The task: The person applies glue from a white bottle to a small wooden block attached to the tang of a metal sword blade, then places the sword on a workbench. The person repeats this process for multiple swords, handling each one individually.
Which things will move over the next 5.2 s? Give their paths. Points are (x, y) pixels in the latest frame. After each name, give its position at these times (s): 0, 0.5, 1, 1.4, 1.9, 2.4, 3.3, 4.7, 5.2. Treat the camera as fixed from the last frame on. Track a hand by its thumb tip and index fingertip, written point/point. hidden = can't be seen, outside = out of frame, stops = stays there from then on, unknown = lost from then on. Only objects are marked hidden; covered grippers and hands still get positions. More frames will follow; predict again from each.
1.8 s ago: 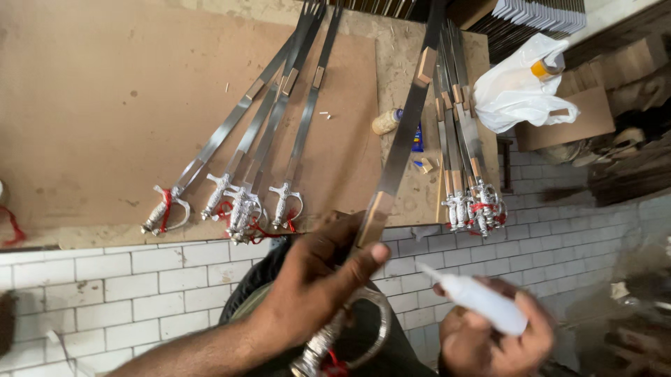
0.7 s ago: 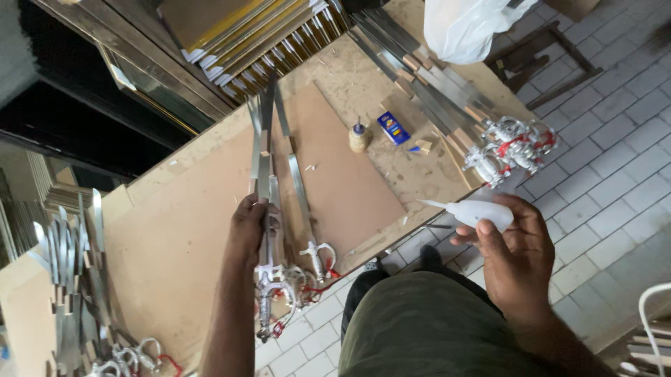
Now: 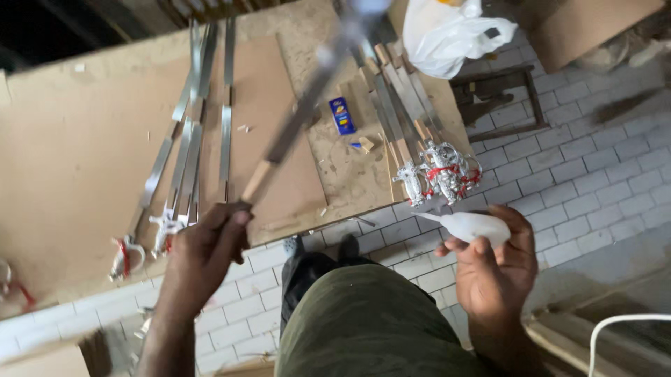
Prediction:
white glue bottle: (474, 227) (501, 264) (469, 267) (493, 260) (463, 239) (409, 247) (402, 249) (13, 362) outside
silver-hilted sword with wooden blocks: (235, 217) (299, 278) (299, 286) (298, 287) (268, 289) (262, 292) (258, 294) outside outside
left hand: (240, 218)/(245, 214) (322, 269)/(304, 271) (325, 285)/(312, 275) (318, 290)/(298, 285) (281, 298)/(275, 266) (284, 299)/(275, 272) (276, 304)/(269, 273) outside outside
right hand: (480, 241)/(495, 208) (492, 275)/(530, 227) (468, 281)/(491, 231) (496, 266)/(520, 218) (462, 260)/(490, 197) (406, 263)/(427, 211) (400, 254)/(417, 219) (28, 361)/outside outside

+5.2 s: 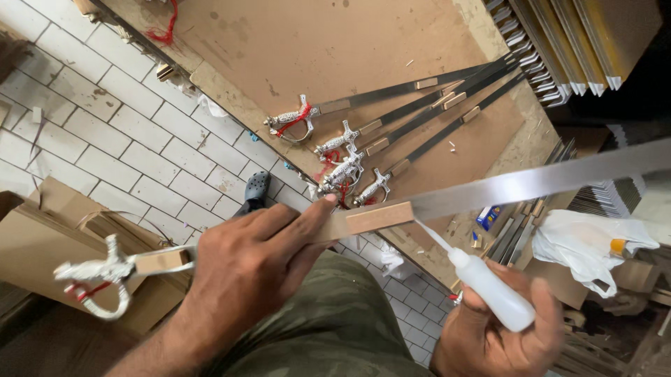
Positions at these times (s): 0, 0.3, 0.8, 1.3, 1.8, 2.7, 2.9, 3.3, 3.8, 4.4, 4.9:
white glue bottle: (493, 290) (428, 286) (386, 254) (381, 258) (444, 265) outside outside outside outside outside outside
silver-hilted sword with wooden blocks: (309, 231) (310, 226) (322, 224) (319, 224) (245, 117) hidden hidden hidden hidden (360, 36) (360, 36)
silver-hilted sword with wooden blocks: hidden hidden hidden hidden hidden hidden hidden (574, 295) (575, 284) (618, 295) (625, 277)
left hand: (319, 244)/(330, 197) (321, 209)/(321, 172) (324, 194)/(330, 153) (322, 191)/(330, 155) (324, 109)/(316, 94) (575, 323)/(571, 311) (583, 348)/(573, 329) (571, 340)/(561, 309) (564, 318)/(558, 296) (541, 339)/(540, 317) (482, 348)/(482, 334)
right hand: (478, 291)/(545, 290) (415, 280)/(464, 290) (382, 269)/(388, 265) (377, 270)/(377, 263) (430, 271)/(466, 265) outside outside outside outside outside outside

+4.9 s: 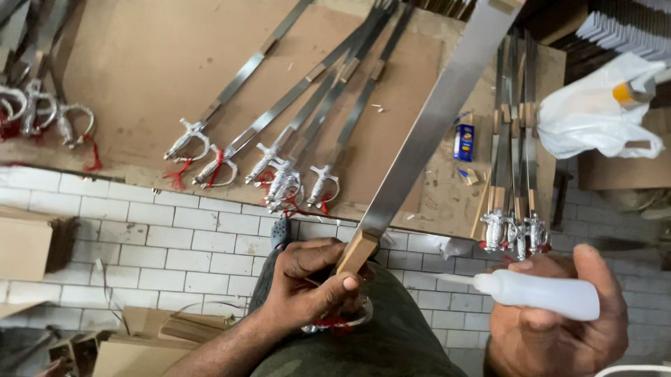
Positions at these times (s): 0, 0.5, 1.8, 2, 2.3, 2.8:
white glue bottle: (539, 294) (383, 280) (380, 242) (384, 242) (369, 261) (370, 266)
silver-hilted sword with wooden blocks: (432, 126) (329, 139) (305, 90) (301, 125) (305, 145) (310, 165)
left hand: (353, 278)/(364, 264) (253, 294)/(269, 286) (226, 246)/(249, 258) (231, 225)/(257, 248) (252, 237)/(279, 266) (266, 244)/(298, 259)
right hand: (567, 303)/(568, 256) (381, 296)/(443, 229) (373, 269)/(415, 217) (373, 267)/(424, 205) (356, 284)/(416, 218) (364, 269)/(424, 222)

